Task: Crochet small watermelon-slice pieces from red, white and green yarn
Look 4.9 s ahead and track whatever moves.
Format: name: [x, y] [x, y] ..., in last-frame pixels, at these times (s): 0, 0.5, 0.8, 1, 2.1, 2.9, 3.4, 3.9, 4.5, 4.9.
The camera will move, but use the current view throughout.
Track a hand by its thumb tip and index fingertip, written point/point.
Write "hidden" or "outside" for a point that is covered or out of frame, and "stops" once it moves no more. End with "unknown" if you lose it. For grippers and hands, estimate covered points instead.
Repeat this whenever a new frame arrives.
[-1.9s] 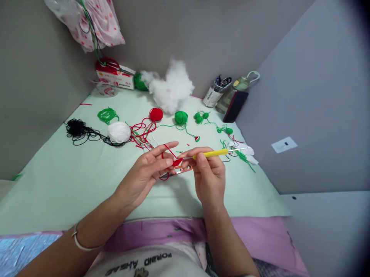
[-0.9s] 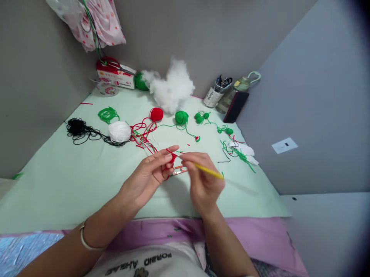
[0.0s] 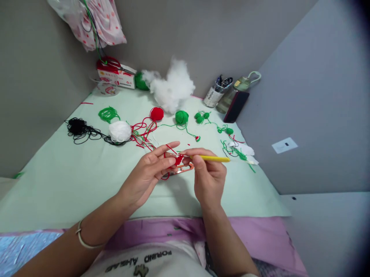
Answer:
yellow-handled crochet hook: [214, 158] [207, 175] [213, 164] [190, 187] [215, 164] [216, 164] [216, 161] [215, 159] [213, 160] [215, 169]
right hand: [193, 156]/[185, 156] [186, 165]/[178, 159] [189, 159]/[181, 157] [181, 166]/[172, 162] [194, 159]/[187, 158] [196, 159]/[189, 157] [198, 156]/[191, 158] [197, 156]/[188, 157] [197, 157]/[187, 157] [192, 164]/[185, 161]

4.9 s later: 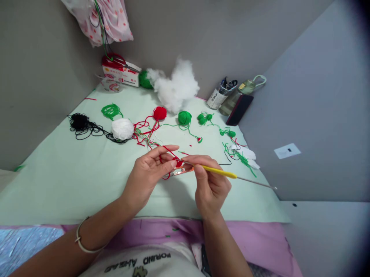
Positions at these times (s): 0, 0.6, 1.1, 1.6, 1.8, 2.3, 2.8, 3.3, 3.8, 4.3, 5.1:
yellow-handled crochet hook: [220, 172] [218, 174] [202, 187] [214, 170] [217, 161] [207, 160] [191, 138] [193, 150] [182, 166] [177, 147] [179, 151]
small red crochet piece: [179, 164] [178, 164] [177, 167] [180, 164] [176, 162] [180, 163] [174, 140] [175, 145] [171, 151] [169, 140] [169, 141]
left hand: [179, 160]/[178, 149] [180, 164]/[179, 150] [179, 160]/[181, 149] [183, 161]/[183, 144] [182, 164]/[185, 147] [184, 157]/[181, 158] [180, 132]/[176, 141] [181, 137]/[174, 143] [177, 144]/[172, 152] [172, 141]/[168, 144] [175, 141]/[167, 143]
right hand: [196, 166]/[189, 162] [194, 166]/[186, 164] [185, 171]/[178, 165] [192, 163]/[186, 162] [202, 157]/[196, 158] [189, 156]/[183, 156] [176, 143]/[173, 149] [184, 135]/[185, 146] [183, 136]/[186, 150] [180, 134]/[179, 141] [175, 142]/[171, 144]

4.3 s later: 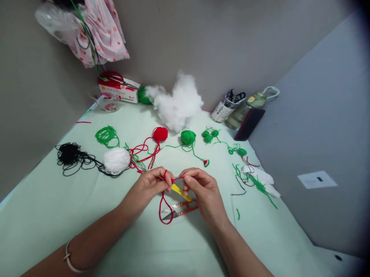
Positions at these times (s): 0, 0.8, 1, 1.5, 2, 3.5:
small red crochet piece: [171, 182] [171, 181] [173, 184] [176, 188] [174, 187] [174, 186]
right hand: [184, 175]/[183, 181] [178, 183]/[173, 186] [181, 182]/[173, 186] [177, 182]/[175, 185] [177, 182]/[176, 184] [180, 180]/[181, 185]

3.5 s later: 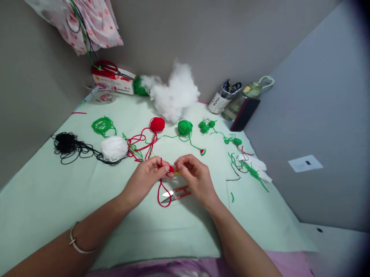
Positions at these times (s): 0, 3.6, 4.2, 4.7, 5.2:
right hand: [177, 164]/[178, 169] [243, 105]/[248, 104] [189, 208]/[174, 202] unknown

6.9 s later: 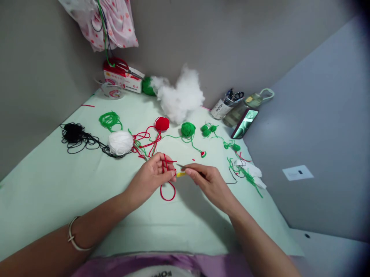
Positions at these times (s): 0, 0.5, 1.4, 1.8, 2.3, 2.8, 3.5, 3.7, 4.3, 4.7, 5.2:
yellow-handled crochet hook: [181, 175] [192, 192] [210, 224] [199, 217] [204, 220] outside [204, 227] [211, 226] [231, 229] [226, 221] [213, 208]
small red crochet piece: [173, 173] [170, 184] [178, 211] [169, 202] [174, 208] outside [174, 209] [179, 207] [194, 214] [184, 209] [176, 203]
orange thread snips: [186, 168] [194, 165] stops
left hand: [179, 170]/[171, 165] [174, 180]/[173, 177] [183, 214]/[180, 184] [175, 203]/[172, 185] [176, 209]/[177, 189] outside/[199, 228] [177, 205]/[178, 185] [182, 204]/[182, 180] [194, 208]/[192, 176] [188, 208]/[182, 176] [183, 203]/[177, 175]
right hand: [187, 168]/[183, 170] [188, 195]/[183, 172] [184, 210]/[178, 207] [173, 207]/[173, 206] [174, 209]/[179, 209] outside [174, 211]/[177, 210] [180, 211]/[183, 209] [208, 216]/[197, 209] [201, 207]/[193, 205] [194, 200]/[184, 196]

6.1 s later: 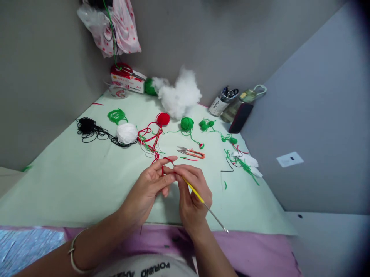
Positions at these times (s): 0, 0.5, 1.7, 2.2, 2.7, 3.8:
yellow-handled crochet hook: [195, 192] [206, 190] [259, 182] [232, 178] [231, 180] [218, 178]
small red crochet piece: [175, 174] [181, 175] [248, 190] [215, 185] [214, 186] [207, 190]
right hand: [179, 178]/[174, 169] [186, 173]/[184, 168] [250, 182]/[247, 184] [218, 177]/[218, 177] [216, 179]/[216, 179] [209, 180]/[207, 178]

